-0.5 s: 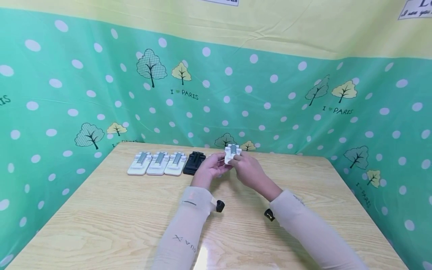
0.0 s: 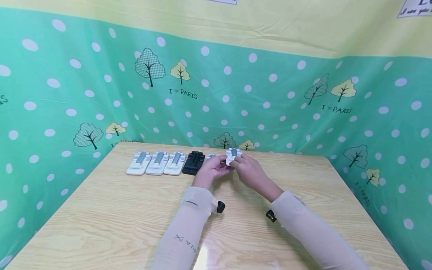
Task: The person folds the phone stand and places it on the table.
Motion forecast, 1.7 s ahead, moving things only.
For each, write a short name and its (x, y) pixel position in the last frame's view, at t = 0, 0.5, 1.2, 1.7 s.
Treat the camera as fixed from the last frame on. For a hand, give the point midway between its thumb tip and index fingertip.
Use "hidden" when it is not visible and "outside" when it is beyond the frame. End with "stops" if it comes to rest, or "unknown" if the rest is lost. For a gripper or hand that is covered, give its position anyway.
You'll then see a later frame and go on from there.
right hand: (232, 166) (233, 168) (227, 169) (226, 172)

